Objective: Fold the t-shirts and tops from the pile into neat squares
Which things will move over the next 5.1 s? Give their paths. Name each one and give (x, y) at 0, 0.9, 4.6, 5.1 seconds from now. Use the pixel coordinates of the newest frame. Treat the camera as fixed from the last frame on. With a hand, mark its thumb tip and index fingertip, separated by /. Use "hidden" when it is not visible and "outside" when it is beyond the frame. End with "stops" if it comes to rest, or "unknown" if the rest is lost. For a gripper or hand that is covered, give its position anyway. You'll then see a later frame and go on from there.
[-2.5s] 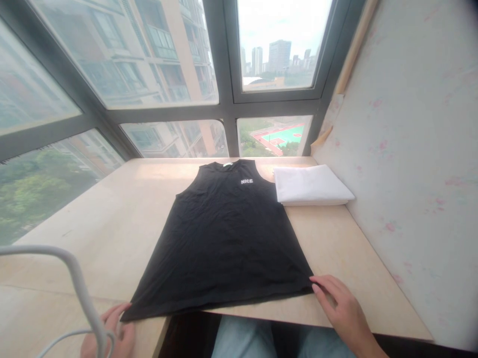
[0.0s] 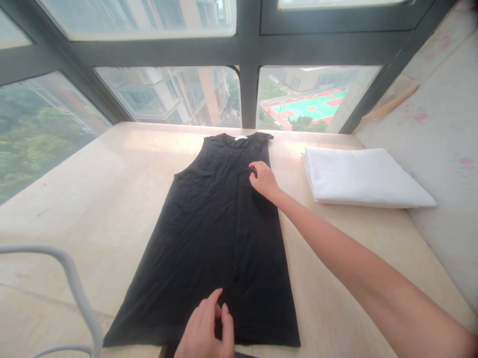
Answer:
black sleeveless top: (220, 237) (239, 235) (275, 244) (276, 237)
left hand: (224, 306)/(222, 289) (285, 289)/(287, 262) unknown
right hand: (253, 174)/(247, 168) (268, 171)/(277, 159) (268, 195)/(260, 184) (299, 323)/(284, 308)

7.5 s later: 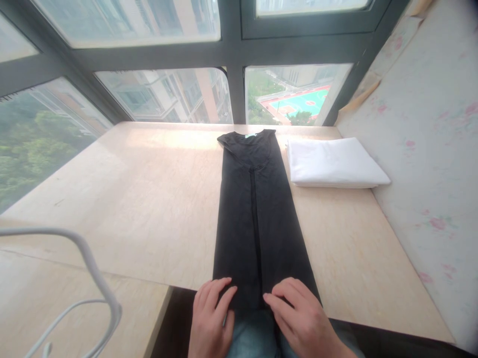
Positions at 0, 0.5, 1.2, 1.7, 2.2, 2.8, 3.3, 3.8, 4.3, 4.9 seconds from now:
black sleeveless top: (258, 216) (257, 219) (256, 218) (255, 209) (259, 204) (261, 202) (253, 196) (259, 201) (257, 217) (261, 219)
left hand: (221, 303)/(237, 289) (224, 259)/(229, 246) (226, 171)/(221, 163) (226, 170)/(222, 161) (226, 171)/(224, 162) (226, 171)/(224, 162) (226, 170)/(224, 162) (226, 170)/(223, 162) (231, 177)/(228, 166) (241, 299)/(246, 283)
right hand: (278, 301)/(263, 299) (267, 259)/(258, 251) (231, 193)/(228, 180) (220, 156)/(222, 144) (228, 135)/(229, 136) (265, 127)/(270, 126) unknown

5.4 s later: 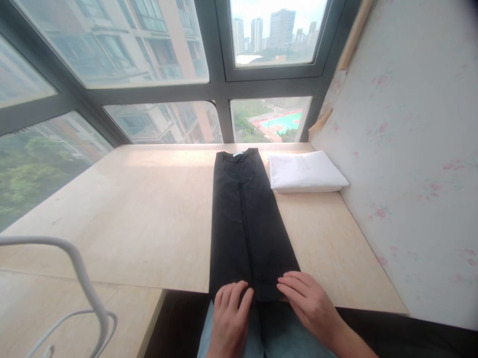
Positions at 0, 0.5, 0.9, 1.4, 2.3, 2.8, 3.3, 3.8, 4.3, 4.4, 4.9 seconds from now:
black sleeveless top: (246, 223) (246, 220) (246, 226) (249, 252) (248, 229) stops
left hand: (241, 302)/(253, 291) (216, 304)/(232, 289) (208, 314)/(222, 304) (203, 316)/(210, 315) (245, 242)/(248, 226) (236, 249)/(228, 231) (251, 278)/(248, 251) (214, 294)/(207, 276) (217, 291)/(206, 273) (218, 290)/(206, 272) (222, 291)/(212, 269)
right hand: (292, 293)/(277, 288) (294, 282)/(280, 278) (308, 287)/(290, 287) (317, 282)/(304, 285) (261, 235)/(253, 223) (276, 235)/(274, 220) (273, 267)/(265, 245) (311, 264)/(305, 254) (301, 273)/(296, 250) (300, 275)/(295, 249) (298, 278)/(287, 255)

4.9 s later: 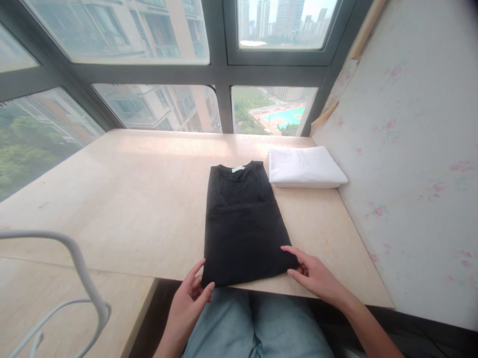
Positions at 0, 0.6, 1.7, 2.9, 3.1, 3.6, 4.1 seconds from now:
black sleeveless top: (244, 225) (244, 226) (244, 234) (243, 259) (242, 236) (241, 229) (240, 229)
left hand: (214, 282)/(205, 260) (209, 291)/(202, 265) (198, 299)/(209, 288) unknown
right hand: (291, 271)/(281, 249) (297, 279)/(286, 263) (303, 285)/(290, 279) (323, 258)/(315, 252) (284, 195)/(280, 193) (269, 198)/(269, 193) (263, 194)/(264, 192)

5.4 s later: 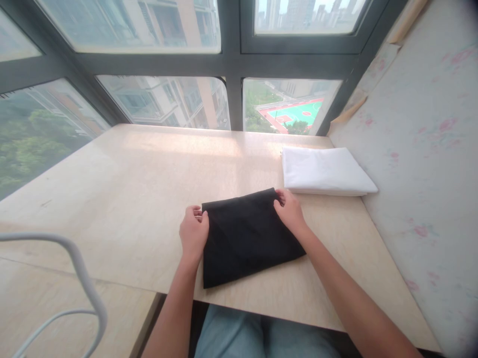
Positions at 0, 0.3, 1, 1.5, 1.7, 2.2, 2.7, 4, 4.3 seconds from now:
black sleeveless top: (247, 236) (248, 236) (249, 247) (256, 254) (256, 256) (260, 264) (325, 177) (332, 166) (332, 166)
left hand: (207, 212)/(201, 207) (233, 219)/(232, 202) (231, 234)/(221, 216) (215, 246)/(212, 241) (224, 248)/(226, 246) (220, 243)/(219, 234) (284, 160)/(279, 155) (267, 247)/(272, 240) (262, 233)/(269, 227)
right hand: (277, 201)/(274, 192) (267, 209)/(259, 196) (270, 221)/(271, 206) (305, 240)/(303, 231) (297, 238)/(295, 235) (308, 242)/(303, 232) (388, 153)/(379, 146) (266, 243)/(262, 254) (265, 223)/(259, 233)

